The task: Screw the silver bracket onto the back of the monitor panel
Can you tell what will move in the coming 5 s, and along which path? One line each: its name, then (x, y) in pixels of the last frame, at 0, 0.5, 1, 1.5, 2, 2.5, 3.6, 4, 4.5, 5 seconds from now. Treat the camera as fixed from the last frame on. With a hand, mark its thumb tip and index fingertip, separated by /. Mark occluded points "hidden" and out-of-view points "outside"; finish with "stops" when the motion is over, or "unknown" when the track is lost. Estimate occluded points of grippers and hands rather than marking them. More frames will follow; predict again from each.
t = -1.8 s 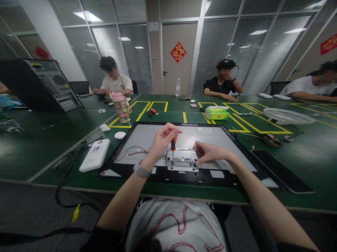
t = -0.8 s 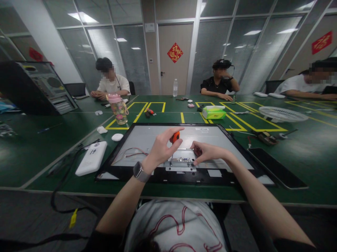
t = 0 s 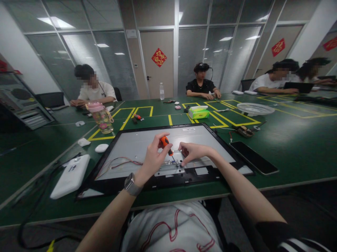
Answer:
orange and black screwdriver: (168, 148) (170, 149) (176, 148) (175, 153) (175, 154) hidden (174, 149) stops
left hand: (170, 144)/(169, 135) (172, 145)/(171, 137) (178, 138)/(188, 135) (179, 144)/(182, 134) (180, 145)/(182, 133) (182, 147)/(183, 135) (176, 140)/(180, 134) (174, 139)/(178, 132) (173, 138)/(177, 134) (169, 136)/(178, 131)

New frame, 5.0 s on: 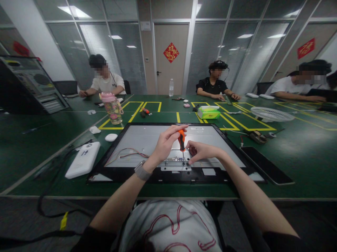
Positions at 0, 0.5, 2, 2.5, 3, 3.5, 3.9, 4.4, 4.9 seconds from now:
left hand: (180, 132)/(190, 128) (182, 133)/(186, 130) (182, 133)/(190, 130) (185, 135)/(188, 132) (186, 135)/(191, 131) (186, 136)/(190, 131) (185, 135)/(188, 132) (183, 133)/(188, 132) (183, 133)/(187, 129)

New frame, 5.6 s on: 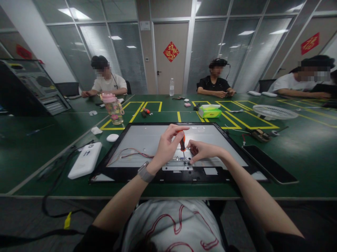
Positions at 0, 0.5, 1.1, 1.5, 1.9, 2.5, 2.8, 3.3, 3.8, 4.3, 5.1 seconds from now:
orange and black screwdriver: (183, 145) (184, 144) (183, 144) (185, 144) (184, 145) (182, 143) (183, 143) (182, 143) (180, 143) (161, 139) (164, 143)
left hand: (182, 132)/(189, 130) (184, 132)/(190, 129) (181, 131)/(188, 126) (186, 137)/(194, 129) (185, 138)/(191, 130) (185, 137)/(189, 123) (186, 138)/(189, 126) (184, 138)/(188, 125) (183, 141)/(184, 128) (168, 131)/(160, 122) (168, 131)/(168, 132)

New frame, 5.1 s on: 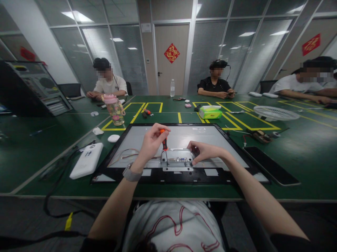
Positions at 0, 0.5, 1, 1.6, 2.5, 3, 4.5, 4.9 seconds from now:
left hand: (169, 132)/(169, 132) (164, 129)/(171, 124) (166, 130)/(171, 128) (166, 130)/(171, 123) (169, 132)/(171, 126) (169, 132)/(170, 129) (164, 130)/(173, 128) (167, 130)/(173, 128)

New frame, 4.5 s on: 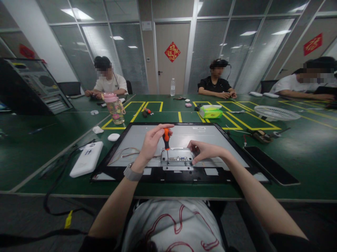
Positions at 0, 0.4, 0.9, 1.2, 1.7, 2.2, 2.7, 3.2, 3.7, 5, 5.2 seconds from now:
left hand: (164, 129)/(173, 127) (167, 129)/(173, 128) (169, 131)/(169, 131) (166, 129)/(172, 127) (170, 132)/(172, 128) (173, 135)/(173, 129) (171, 134)/(173, 130) (171, 133)/(175, 129) (178, 140)/(180, 127) (173, 135)/(167, 130) (167, 131)/(170, 132)

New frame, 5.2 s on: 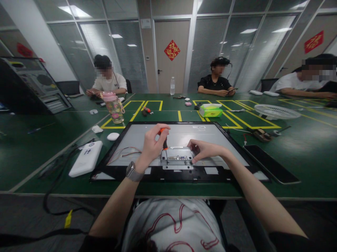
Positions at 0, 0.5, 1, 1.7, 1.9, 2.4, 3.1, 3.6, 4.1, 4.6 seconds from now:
orange and black screwdriver: (165, 143) (167, 142) (170, 142) (174, 140) (175, 141) (181, 145) (186, 143) stops
left hand: (167, 130)/(170, 131) (166, 128)/(173, 122) (173, 138)/(176, 123) (176, 133)/(169, 125) (178, 136)/(171, 127) (184, 142)/(184, 133) (193, 131)/(196, 130) (189, 135)/(193, 128) (187, 131)/(190, 127) (188, 133)/(189, 128)

